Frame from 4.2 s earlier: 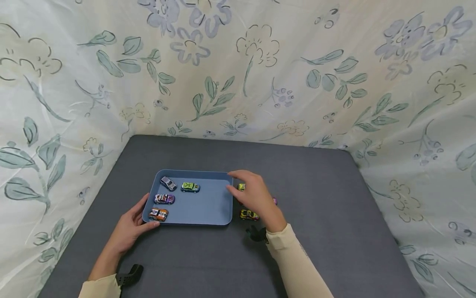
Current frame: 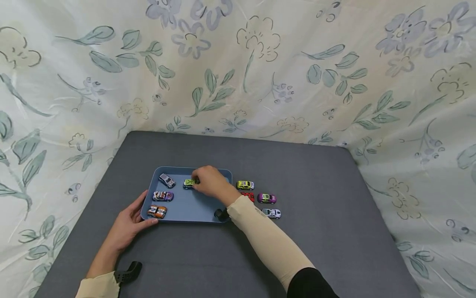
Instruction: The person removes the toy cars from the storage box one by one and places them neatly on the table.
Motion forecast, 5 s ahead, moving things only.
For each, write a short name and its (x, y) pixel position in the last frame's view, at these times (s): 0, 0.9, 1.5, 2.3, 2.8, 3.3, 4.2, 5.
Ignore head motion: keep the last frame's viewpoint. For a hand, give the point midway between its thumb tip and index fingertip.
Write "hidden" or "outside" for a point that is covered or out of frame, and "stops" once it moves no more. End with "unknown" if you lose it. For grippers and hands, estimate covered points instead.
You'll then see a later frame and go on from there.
lime green toy car: (191, 184) (202, 179) (212, 179) (226, 177) (235, 174) (247, 175) (266, 184) (266, 184)
right hand: (193, 183) (203, 180) (213, 180) (228, 178) (237, 176) (249, 176) (269, 184) (269, 185)

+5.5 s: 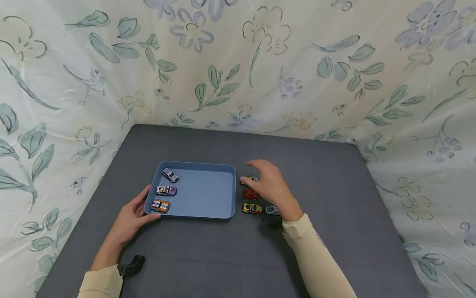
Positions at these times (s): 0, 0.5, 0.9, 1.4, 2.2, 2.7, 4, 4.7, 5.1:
orange and white toy car: (161, 206) (161, 206) (161, 206) (161, 206) (161, 207) (168, 202) (224, 192) (266, 196) (282, 199)
right hand: (245, 173) (202, 184) (181, 192) (166, 201) (163, 208) (171, 205) (227, 195) (269, 198) (286, 201)

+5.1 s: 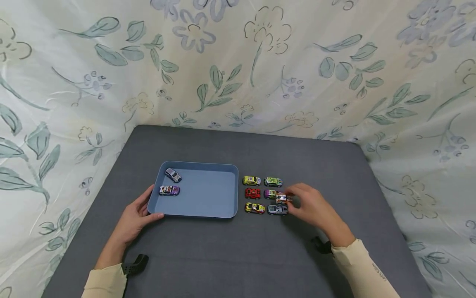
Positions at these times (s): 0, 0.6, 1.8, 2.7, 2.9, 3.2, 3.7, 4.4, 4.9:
orange and white toy car: (285, 199) (298, 209) stops
right hand: (288, 201) (304, 210) (292, 196) (209, 170) (198, 170) (188, 175) (182, 180) (174, 189) (173, 192)

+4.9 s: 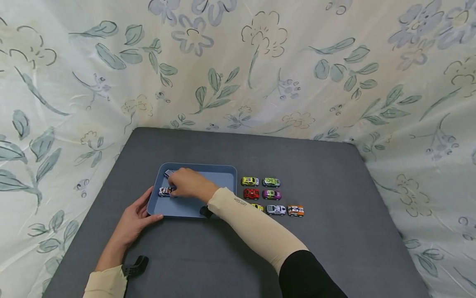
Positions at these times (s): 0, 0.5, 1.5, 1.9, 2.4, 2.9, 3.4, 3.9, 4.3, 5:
purple and white toy car: (168, 192) (170, 191) (187, 185) (197, 187) (209, 186) (217, 186) (230, 184) (252, 186) (266, 185) (285, 189)
right hand: (171, 193) (175, 192) (194, 188) (204, 189) (216, 189) (223, 188) (236, 187) (256, 189) (271, 188) (290, 192)

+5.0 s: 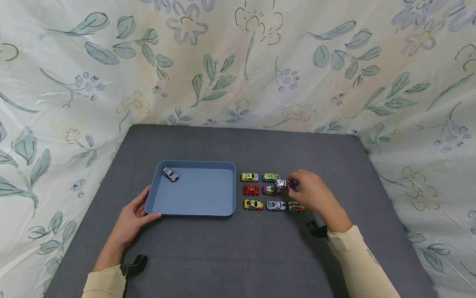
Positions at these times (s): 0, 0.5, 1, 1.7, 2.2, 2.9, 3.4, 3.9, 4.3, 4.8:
purple and white toy car: (286, 184) (291, 186) (292, 190) stops
right hand: (291, 187) (298, 189) (299, 191) (298, 193) (299, 192) (298, 189) (284, 174) (249, 164) (225, 161) (210, 164)

